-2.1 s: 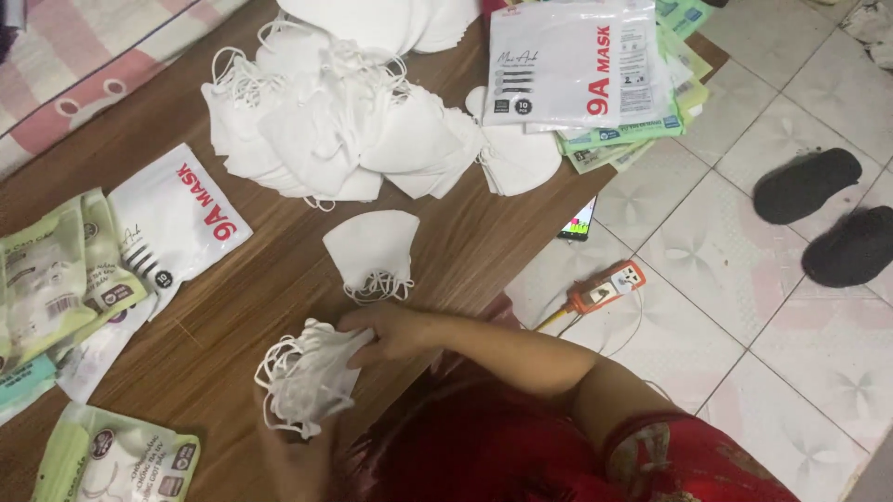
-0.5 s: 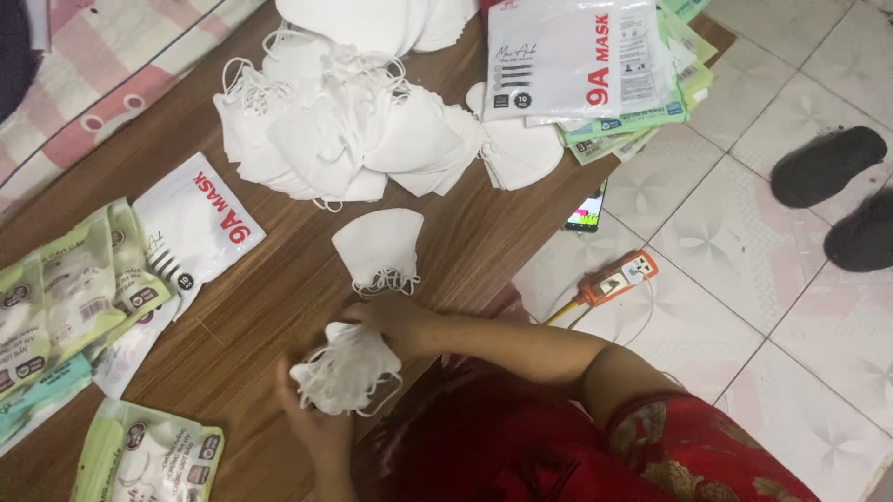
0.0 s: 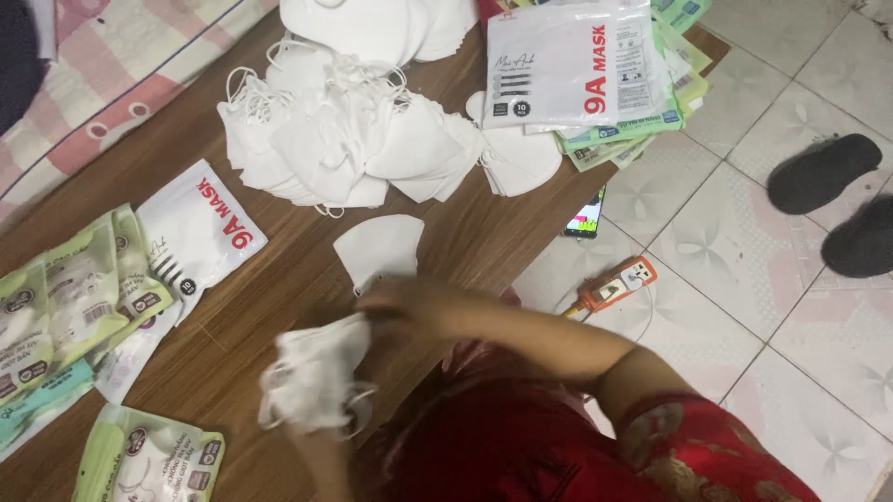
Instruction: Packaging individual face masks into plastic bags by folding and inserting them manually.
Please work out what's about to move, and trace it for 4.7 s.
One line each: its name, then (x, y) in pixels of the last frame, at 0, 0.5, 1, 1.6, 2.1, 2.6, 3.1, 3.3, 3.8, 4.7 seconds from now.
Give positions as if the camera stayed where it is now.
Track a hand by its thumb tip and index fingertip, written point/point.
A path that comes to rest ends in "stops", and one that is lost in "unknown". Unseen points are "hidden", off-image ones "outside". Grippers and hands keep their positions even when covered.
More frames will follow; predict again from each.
bundle of white face masks: (318, 372) (269, 394) (271, 388) (279, 389) (184, 490) (339, 315) (361, 285) (361, 287) (359, 291) (344, 382)
white 9A MASK plastic bag: (569, 66) (574, 65) (579, 65) (470, 34) (293, 350) (274, 378) (306, 386) (300, 403) (305, 401) (290, 414)
left hand: (317, 389)/(299, 382) (302, 402)/(290, 379) (304, 398)/(293, 378) (312, 403)/(296, 382) (248, 486)/(210, 458) (320, 377)/(257, 376) (287, 396)/(285, 381) (361, 361)/(307, 342) (366, 391)/(344, 352) (331, 402)/(315, 392)
right hand: (377, 328)/(358, 306) (532, 137)/(531, 104) (521, 125)/(518, 91) (481, 100)/(459, 65) (289, 455)/(257, 414) (356, 312)/(352, 294) (374, 281)/(366, 268) (375, 283)/(365, 266) (377, 285)/(364, 268) (343, 370)/(342, 360)

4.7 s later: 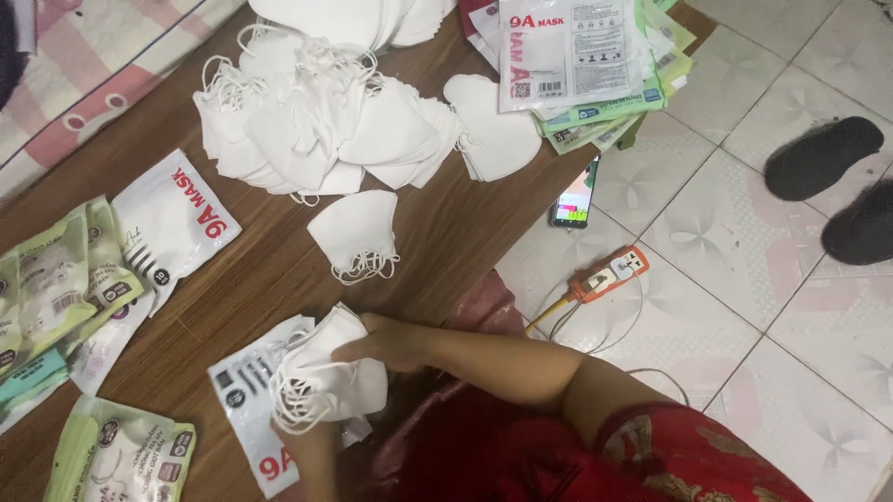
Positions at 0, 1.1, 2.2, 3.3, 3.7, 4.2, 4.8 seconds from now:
white 9A MASK plastic bag: (279, 404) (329, 381) (342, 389) (306, 388) outside (27, 492) (23, 481)
left hand: (321, 391)/(305, 382) (404, 377)/(389, 346) (302, 414)/(288, 399) (331, 400)/(325, 413) outside/(118, 486) outside/(76, 473) (329, 361)/(299, 338)
right hand: (331, 358)/(330, 349) (337, 372)/(319, 369) (355, 350)/(352, 340) (340, 315)/(343, 313) (341, 365)/(331, 355) (356, 343)/(344, 336) (352, 270)/(338, 208)

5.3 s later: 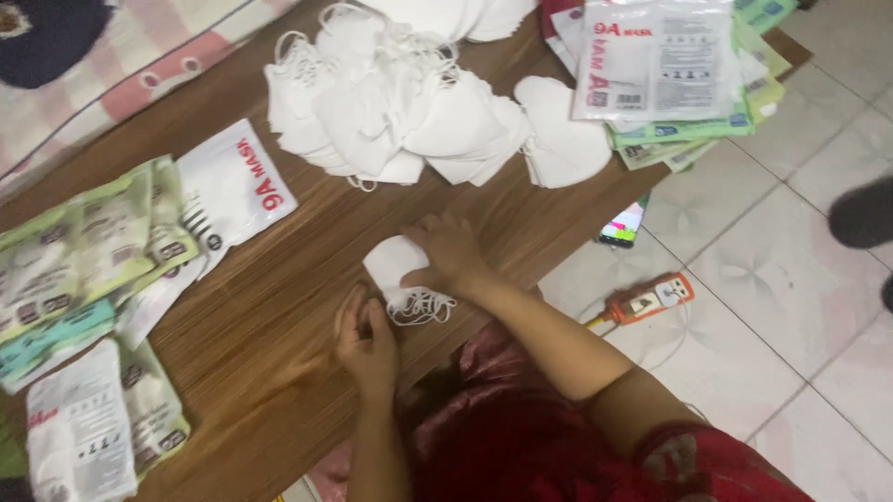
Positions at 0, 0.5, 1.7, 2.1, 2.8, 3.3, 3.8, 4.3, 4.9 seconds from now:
stack of folded white masks: hidden hidden (389, 344) (383, 356) (383, 329) (383, 333) (387, 332) (387, 333) (384, 325)
folded white face mask: hidden hidden (413, 253) (402, 269) (411, 253) (398, 277) (386, 328) hidden hidden
left hand: (375, 304)/(363, 288) (370, 305)/(363, 292) (348, 357)/(352, 347) (336, 356)/(341, 347) (338, 327)/(341, 319) (340, 330)/(341, 321) (335, 332)/(346, 321) (342, 330)/(346, 320) (335, 327)/(338, 319)
right hand: (395, 285)/(399, 231) (397, 283)/(397, 233) (398, 351)/(374, 303) (409, 288)/(403, 221) (417, 240)/(418, 220) (417, 243)/(409, 236) (398, 296)/(391, 291) (397, 296)/(388, 284) (420, 251)/(430, 220)

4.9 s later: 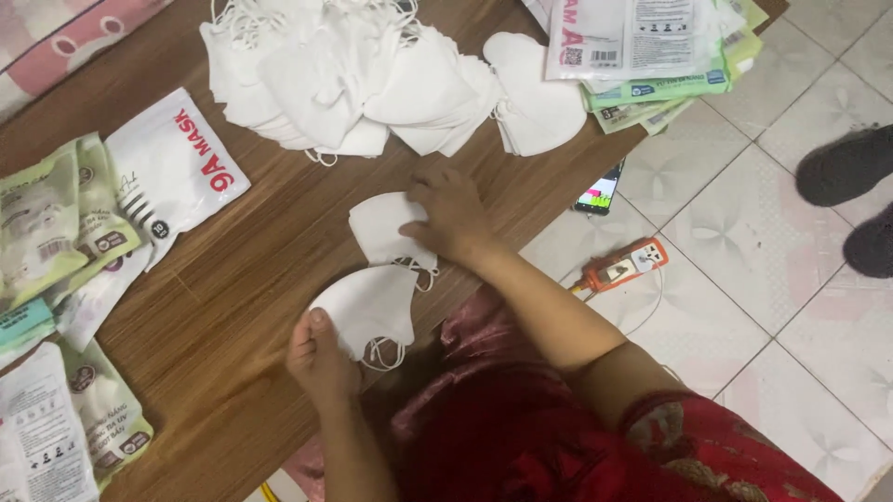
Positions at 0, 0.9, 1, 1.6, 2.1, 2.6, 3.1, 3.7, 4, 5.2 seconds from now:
folded white face mask: (391, 227) (382, 232) (380, 230) (374, 308) (373, 310) hidden hidden hidden hidden hidden
folded white face mask: hidden hidden hidden (404, 224) (404, 224) (395, 227) (397, 229) (381, 269) (375, 302) hidden
left hand: (314, 313)/(317, 304) (317, 314)/(320, 305) (316, 311)/(319, 302) (320, 313)/(330, 302) (337, 310)/(340, 302) (326, 311)/(324, 302) (328, 309)/(329, 301) (330, 308)/(330, 299) (319, 313)/(333, 301) (344, 317)/(336, 299)
right hand: (401, 231)/(410, 198) (397, 216)/(394, 206) (398, 211)/(398, 207) (381, 292)/(382, 283) (377, 293)/(378, 283) (401, 226)/(418, 186) (403, 224)/(413, 192) (390, 248)/(392, 238) (380, 283)/(385, 280) (400, 214)/(414, 206)

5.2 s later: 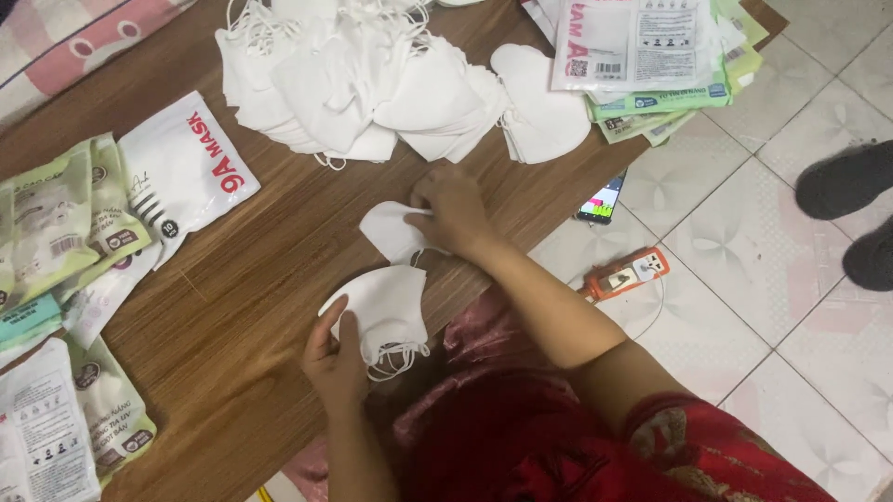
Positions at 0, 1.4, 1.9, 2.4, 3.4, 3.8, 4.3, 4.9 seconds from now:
small bunch of white masks: (428, 92) (426, 95) (414, 162) (421, 208) (416, 201) stops
folded white face mask: hidden hidden hidden hidden (427, 197) (427, 197) (421, 201) (407, 235)
left hand: (347, 318)/(339, 300) (329, 314)/(337, 308) (328, 315)/(337, 310) (325, 313)/(334, 309) (324, 309)/(340, 302) (332, 311)/(340, 307) stops
right hand: (404, 216)/(418, 209) (464, 112)/(448, 97) (461, 129)/(443, 104) (444, 176)/(436, 161) (407, 259)/(405, 253) (407, 260)/(404, 247) (443, 197)/(452, 158) (435, 197)/(440, 189)

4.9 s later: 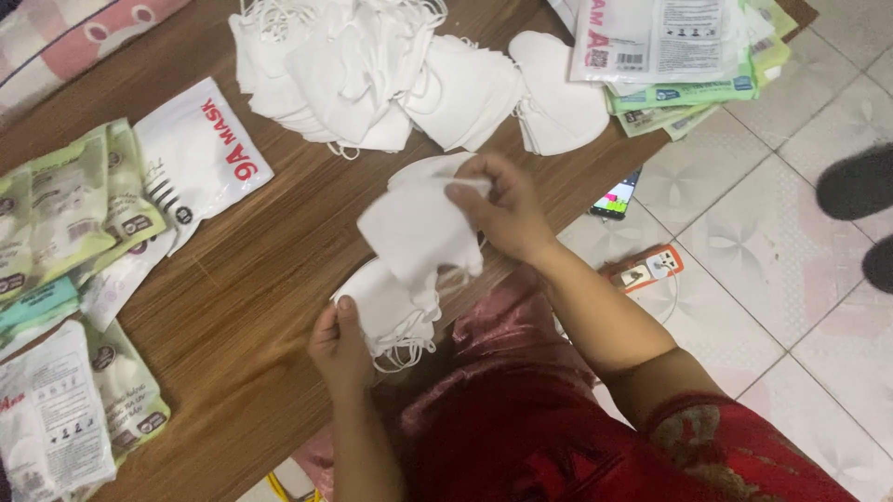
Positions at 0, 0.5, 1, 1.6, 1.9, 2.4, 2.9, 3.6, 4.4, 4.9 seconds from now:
stack of folded white masks: (389, 307) (396, 297) (391, 299) (391, 295) (390, 294) (403, 294) (399, 300) stops
folded white face mask: (420, 227) (397, 290) hidden hidden hidden hidden hidden hidden hidden hidden
folded white face mask: hidden (439, 189) (439, 189) (432, 192) (427, 193) (402, 281) hidden hidden hidden hidden
folded white face mask: hidden hidden hidden hidden hidden (438, 192) (438, 192) (438, 192) (433, 196) (437, 231)
right hand: (449, 190)/(455, 182) (416, 252)/(420, 248) (416, 249)/(416, 231) (449, 189)/(458, 143) (451, 172)/(446, 159) (421, 249)/(415, 240) (482, 438)/(464, 437) (471, 360)/(470, 356) (463, 185)/(467, 165) (471, 188)/(475, 178)

